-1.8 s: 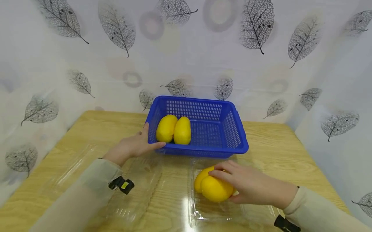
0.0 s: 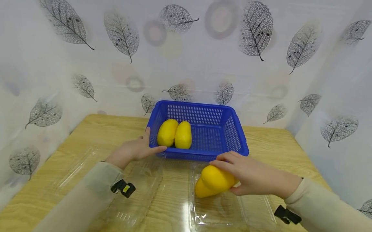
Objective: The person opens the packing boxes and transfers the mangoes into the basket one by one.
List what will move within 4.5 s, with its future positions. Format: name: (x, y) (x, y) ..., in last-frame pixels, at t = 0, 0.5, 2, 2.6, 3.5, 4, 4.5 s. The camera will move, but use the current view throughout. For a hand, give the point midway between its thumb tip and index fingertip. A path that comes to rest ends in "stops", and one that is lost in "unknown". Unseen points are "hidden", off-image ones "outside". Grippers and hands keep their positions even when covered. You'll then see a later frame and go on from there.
yellow mango: (219, 178) (219, 167) (212, 130) (209, 126) stops
right hand: (220, 178) (220, 167) (213, 130) (209, 127) (208, 127) stops

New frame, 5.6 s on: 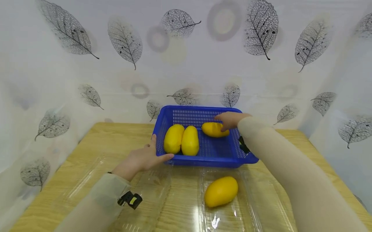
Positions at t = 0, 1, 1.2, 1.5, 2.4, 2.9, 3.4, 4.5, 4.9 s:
right hand: (217, 125) (217, 139) (217, 143) (218, 148) (219, 169) (214, 186) (215, 195) (219, 195) (219, 193)

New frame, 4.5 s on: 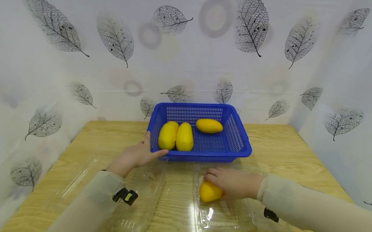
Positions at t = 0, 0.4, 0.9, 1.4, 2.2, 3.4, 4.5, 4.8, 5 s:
yellow mango: (215, 189) (215, 188) (216, 185) (217, 179) (218, 172) (218, 151) (217, 139) stops
right hand: (212, 189) (212, 188) (213, 185) (215, 180) (219, 172) (219, 150) (217, 138) stops

